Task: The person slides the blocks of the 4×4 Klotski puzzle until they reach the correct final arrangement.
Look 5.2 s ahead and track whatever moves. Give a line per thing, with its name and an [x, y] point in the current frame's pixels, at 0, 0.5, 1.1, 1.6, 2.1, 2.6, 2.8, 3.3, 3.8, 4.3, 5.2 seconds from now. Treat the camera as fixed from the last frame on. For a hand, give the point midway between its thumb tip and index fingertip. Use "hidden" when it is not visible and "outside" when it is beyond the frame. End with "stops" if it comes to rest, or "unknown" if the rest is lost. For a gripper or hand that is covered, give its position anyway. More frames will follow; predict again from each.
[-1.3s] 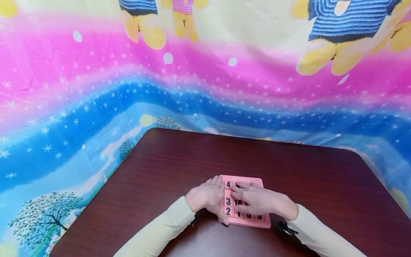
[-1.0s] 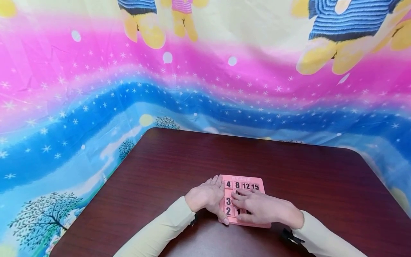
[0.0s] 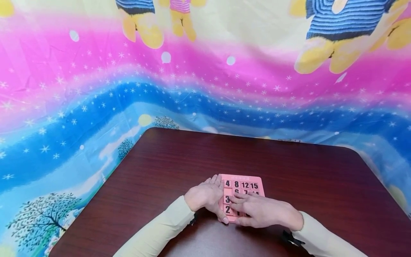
pink tile number 2: [228, 209] [228, 209] [228, 209] [228, 210] [228, 208] [227, 201] stops
pink tile number 1: [238, 213] [238, 213] [238, 213] [238, 213] [238, 213] [238, 213] [238, 213] [238, 213] [237, 212] [229, 211] [229, 211]
right hand: [232, 215] [233, 207] [235, 218] [234, 229] [233, 225] [233, 216] [238, 216] [243, 229] [241, 229] [236, 227] [241, 223]

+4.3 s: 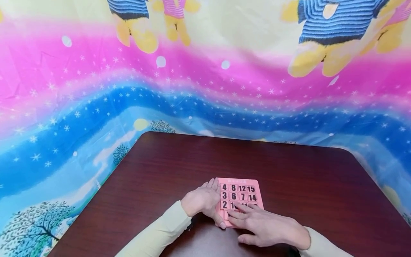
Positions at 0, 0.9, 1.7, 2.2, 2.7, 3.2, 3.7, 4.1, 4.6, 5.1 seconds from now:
pink tile number 5: hidden hidden [245, 216] [236, 215] stops
pink tile number 9: hidden hidden hidden hidden hidden [256, 217] [246, 216] stops
right hand: [233, 231] [238, 227] [251, 232] [243, 231] [251, 229] [264, 236] [256, 237] [256, 222] [258, 221] [261, 223]

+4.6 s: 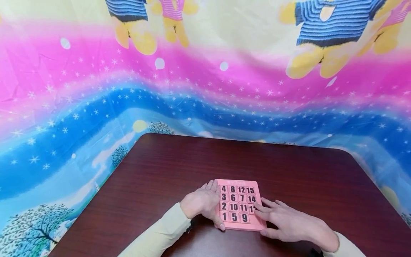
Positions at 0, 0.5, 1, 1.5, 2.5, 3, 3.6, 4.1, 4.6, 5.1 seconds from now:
pink tile number 13: [253, 210] [253, 211] [255, 219] stops
pink tile number 14: [252, 199] [252, 199] [252, 199] [252, 200] [253, 209] stops
pink tile number 15: [250, 191] [250, 191] [250, 191] [250, 191] [250, 191] [250, 190] [250, 190] [251, 195] [251, 199] [252, 200]
right hand: [257, 222] [260, 224] [257, 216] [256, 210] [258, 217] [255, 202] [255, 199] [255, 204] [254, 206] [247, 201]

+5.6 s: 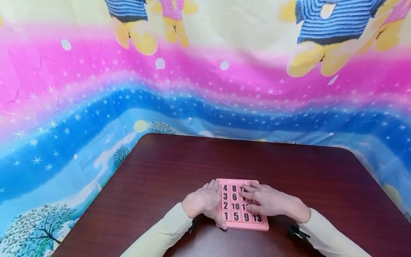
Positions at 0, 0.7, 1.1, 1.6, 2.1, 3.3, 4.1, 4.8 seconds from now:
pink tile number 12: [243, 189] [248, 189] [252, 189] hidden hidden hidden hidden hidden
right hand: [245, 202] [251, 201] [254, 201] [244, 200] [237, 200] [240, 198] [227, 200] [234, 199]

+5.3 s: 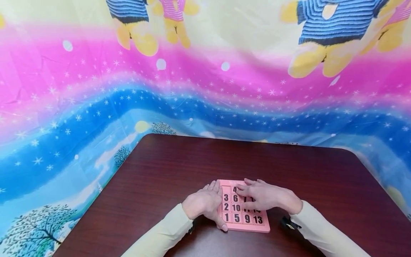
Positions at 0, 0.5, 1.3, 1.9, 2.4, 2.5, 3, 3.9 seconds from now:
right hand: [240, 201] [233, 212] [233, 211] [232, 210] stops

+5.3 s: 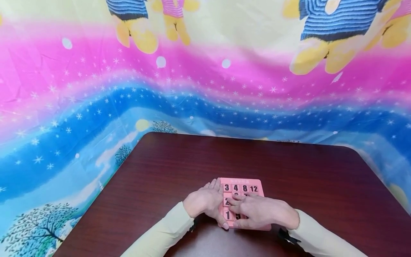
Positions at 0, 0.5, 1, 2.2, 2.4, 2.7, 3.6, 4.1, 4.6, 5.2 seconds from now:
pink tile number 1: [228, 215] [228, 215] [228, 215] [227, 206] stops
pink tile number 5: [238, 216] [238, 216] [238, 216] [238, 216] [238, 216] [238, 216] [232, 215] [227, 215] stops
right hand: [231, 217] [232, 211] [236, 224] [233, 222] [234, 223] [243, 231] [240, 235] [236, 234] [255, 232] [257, 234]

